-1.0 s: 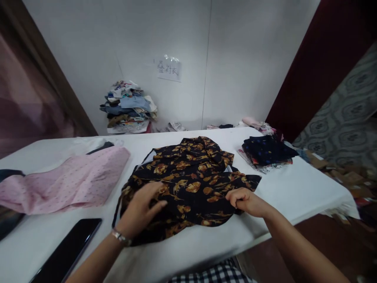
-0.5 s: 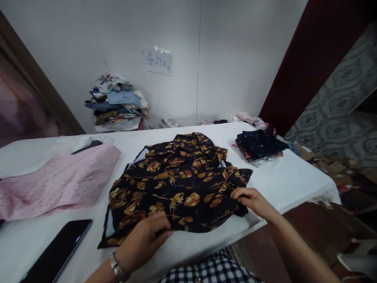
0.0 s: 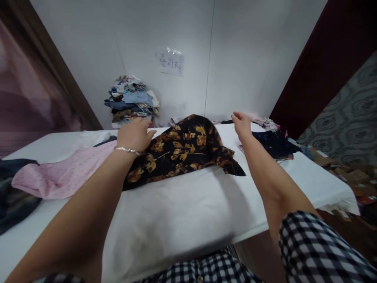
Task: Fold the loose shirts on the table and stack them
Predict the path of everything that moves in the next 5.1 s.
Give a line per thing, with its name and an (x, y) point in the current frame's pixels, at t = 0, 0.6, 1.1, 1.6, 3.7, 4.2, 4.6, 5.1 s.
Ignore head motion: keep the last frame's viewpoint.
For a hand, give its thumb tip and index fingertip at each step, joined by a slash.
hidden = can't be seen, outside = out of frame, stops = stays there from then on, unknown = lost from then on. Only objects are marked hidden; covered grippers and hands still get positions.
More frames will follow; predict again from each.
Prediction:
black and gold floral shirt: (183, 151) (181, 157) (191, 163) (194, 164) (192, 175) (193, 168) (191, 167) (194, 168)
left hand: (158, 134)/(154, 130) (141, 180)/(134, 180) (124, 188)/(123, 188) (140, 191)/(140, 195) (164, 217)/(165, 218) (155, 168)/(153, 172) (149, 170)/(145, 172) (140, 186)/(137, 188)
right hand: (228, 117)/(227, 115) (214, 170)/(214, 162) (267, 165)/(266, 165) unknown

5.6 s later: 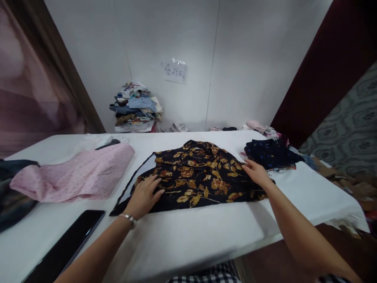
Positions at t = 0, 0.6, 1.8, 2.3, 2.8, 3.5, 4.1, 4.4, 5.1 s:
black and gold floral shirt: (194, 178) (187, 180) (196, 178) (195, 179) (189, 178) (189, 176) (184, 177) (185, 176) (190, 174)
right hand: (243, 166)/(243, 160) (211, 162)/(210, 164) (225, 202)/(223, 190) (236, 202)/(231, 194) (251, 202)/(247, 192) (274, 182)/(270, 178) (277, 181)/(272, 177) (279, 180)/(273, 178) (273, 183)/(267, 178)

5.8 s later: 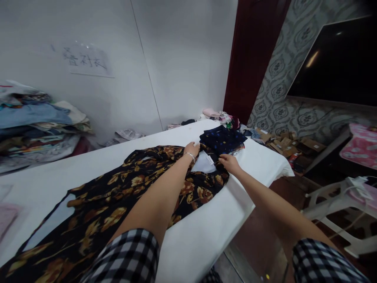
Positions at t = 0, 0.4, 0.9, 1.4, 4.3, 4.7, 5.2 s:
black and gold floral shirt: (133, 197) (138, 198) (141, 204) (140, 210) (156, 208) (143, 202) (129, 210)
left hand: (198, 144)/(196, 144) (183, 183)/(185, 184) (118, 245)/(117, 226) (80, 272)/(74, 254) (106, 186)/(106, 183) (67, 167)/(69, 170) (54, 182)/(60, 183)
right hand: (220, 158)/(218, 158) (224, 183)/(219, 184) (198, 207)/(192, 192) (175, 210)/(170, 196) (162, 127)/(162, 125) (173, 114)/(172, 114) (179, 116)/(180, 115)

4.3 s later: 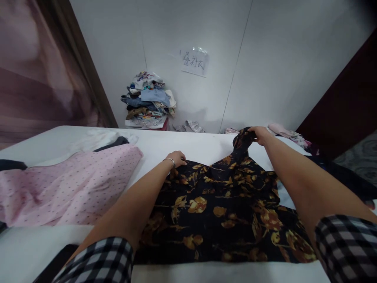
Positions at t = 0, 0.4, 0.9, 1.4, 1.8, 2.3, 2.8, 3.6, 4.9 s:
black and gold floral shirt: (218, 208) (209, 196) (206, 199) (211, 212) (214, 215) (219, 218) (218, 231) (218, 210) (223, 212)
left hand: (185, 163)/(185, 161) (171, 138)/(169, 139) (167, 146)/(168, 148) (159, 206)/(159, 210) (151, 213)/(160, 210) (153, 221)/(159, 220) (163, 206)/(167, 204) (145, 182)/(144, 177) (153, 186)/(154, 192)
right hand: (247, 130)/(248, 128) (268, 120)/(266, 120) (286, 126)/(290, 126) (319, 196)/(305, 197) (334, 207)/(333, 204) (375, 248)/(374, 243) (257, 189)/(244, 176) (246, 187)/(248, 177) (258, 186)/(258, 175)

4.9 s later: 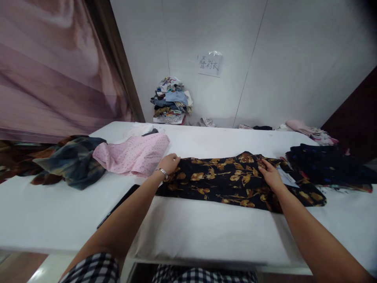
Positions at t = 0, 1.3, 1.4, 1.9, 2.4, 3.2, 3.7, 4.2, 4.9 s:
black and gold floral shirt: (227, 181) (218, 179) (217, 179) (215, 179) (214, 178) (240, 183) (243, 183) (238, 181) (225, 185)
left hand: (179, 158)/(179, 163) (190, 173)/(189, 163) (188, 173)/(187, 163) (191, 170)/(191, 159) (192, 174)/(192, 165) (192, 170)/(190, 162) (174, 172)/(167, 170) (172, 166)/(169, 167) (159, 166)/(156, 166)
right hand: (258, 167)/(260, 159) (263, 155)/(264, 150) (264, 160)/(263, 154) (251, 157)/(252, 152) unknown

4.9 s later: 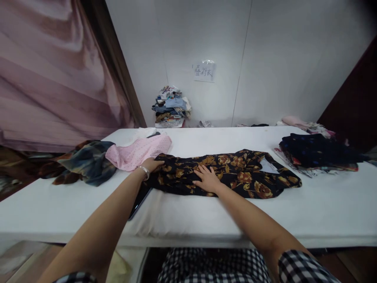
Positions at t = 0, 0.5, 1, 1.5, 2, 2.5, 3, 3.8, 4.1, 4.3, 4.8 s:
black and gold floral shirt: (224, 175) (238, 174) (237, 174) (224, 176) (216, 177) (213, 177) (212, 179) (211, 179) (213, 179) stops
left hand: (164, 161)/(161, 162) (208, 147)/(204, 150) (197, 166)/(193, 167) (185, 171)/(181, 170) stops
right hand: (193, 181)/(194, 170) (224, 156)/(215, 157) (220, 159)/(217, 161) (210, 169)/(210, 160) (229, 163)/(227, 161) (236, 162)/(234, 157) (242, 159)/(241, 159) (247, 159)/(244, 157) (249, 157)/(246, 155) (253, 153)/(249, 153) (231, 158)/(231, 152)

